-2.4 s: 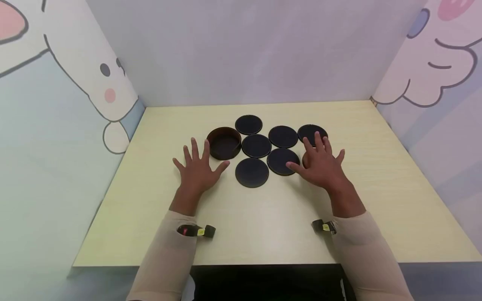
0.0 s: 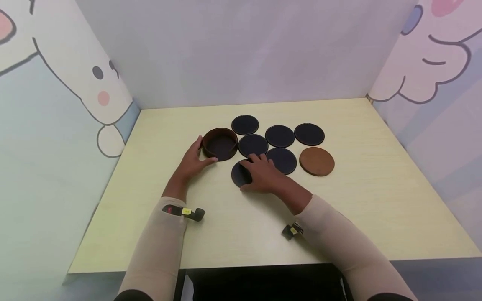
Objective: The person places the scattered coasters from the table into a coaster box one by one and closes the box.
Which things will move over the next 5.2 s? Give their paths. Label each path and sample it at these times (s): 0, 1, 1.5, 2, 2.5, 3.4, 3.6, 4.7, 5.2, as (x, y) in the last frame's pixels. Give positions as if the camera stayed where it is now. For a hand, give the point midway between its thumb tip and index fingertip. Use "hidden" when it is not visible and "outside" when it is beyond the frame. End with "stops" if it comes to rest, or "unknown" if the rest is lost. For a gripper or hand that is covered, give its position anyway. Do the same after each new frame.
round black coaster: (248, 174) (247, 175) (247, 175) (247, 175) (245, 171) (235, 153) (233, 150) (221, 142) (219, 142)
right hand: (240, 176) (238, 179) (239, 179) (240, 179) (238, 176) (229, 156) (227, 152) (217, 143) (214, 142)

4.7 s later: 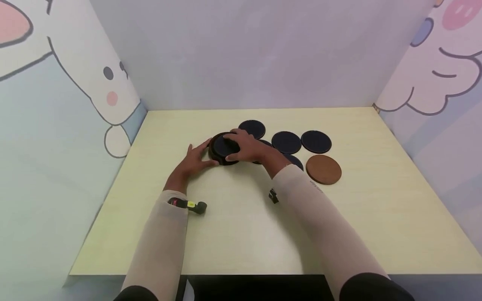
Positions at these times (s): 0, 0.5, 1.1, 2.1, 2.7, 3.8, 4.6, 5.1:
right hand: (224, 147) (222, 146) (221, 147) (237, 135) (248, 137) (250, 152) stops

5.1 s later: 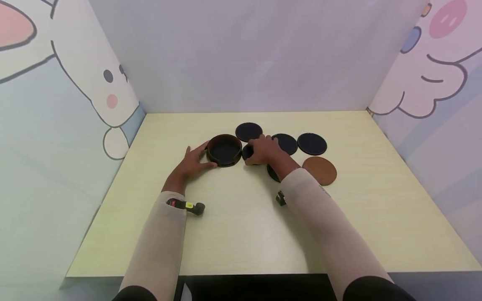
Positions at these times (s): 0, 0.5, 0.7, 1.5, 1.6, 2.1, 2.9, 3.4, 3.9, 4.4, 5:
round black coaster: (257, 152) (257, 151) (257, 150) (257, 148) (257, 148) (255, 140) (242, 140) (236, 142) (230, 143) (225, 146) (224, 147)
right hand: (247, 152) (247, 149) (247, 148) (249, 147) (250, 147) (247, 139) (234, 140) (229, 140) (223, 142) (218, 146) (217, 146)

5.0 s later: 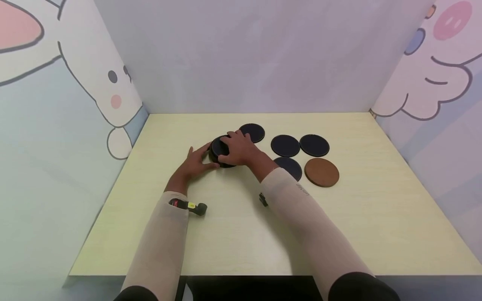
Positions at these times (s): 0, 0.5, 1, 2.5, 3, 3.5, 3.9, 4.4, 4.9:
right hand: (219, 147) (219, 146) (220, 145) (251, 130) (269, 137) (274, 145) (276, 147) (277, 144) (278, 141)

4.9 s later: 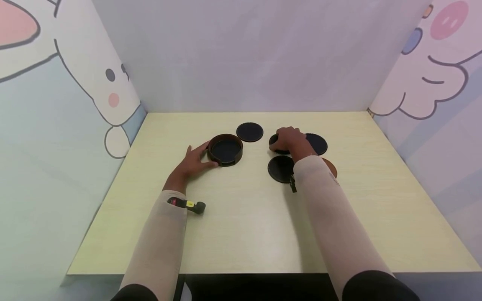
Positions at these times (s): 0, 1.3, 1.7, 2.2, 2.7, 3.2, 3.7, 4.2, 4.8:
round black coaster: (283, 144) (281, 143) (280, 140) (275, 136) (263, 135) (252, 137) (239, 140) (230, 144) (225, 145)
right hand: (276, 140) (273, 139) (273, 136) (267, 132) (256, 131) (244, 135) (230, 139) (223, 142) (217, 144)

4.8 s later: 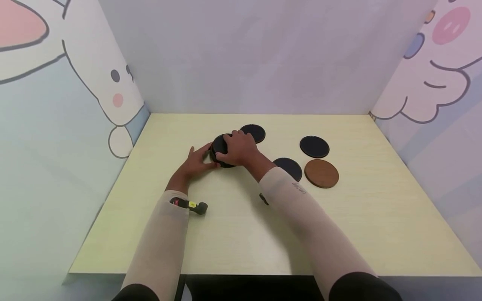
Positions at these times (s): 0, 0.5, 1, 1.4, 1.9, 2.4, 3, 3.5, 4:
right hand: (220, 145) (220, 147) (224, 140) (237, 131) (244, 128) (250, 134) stops

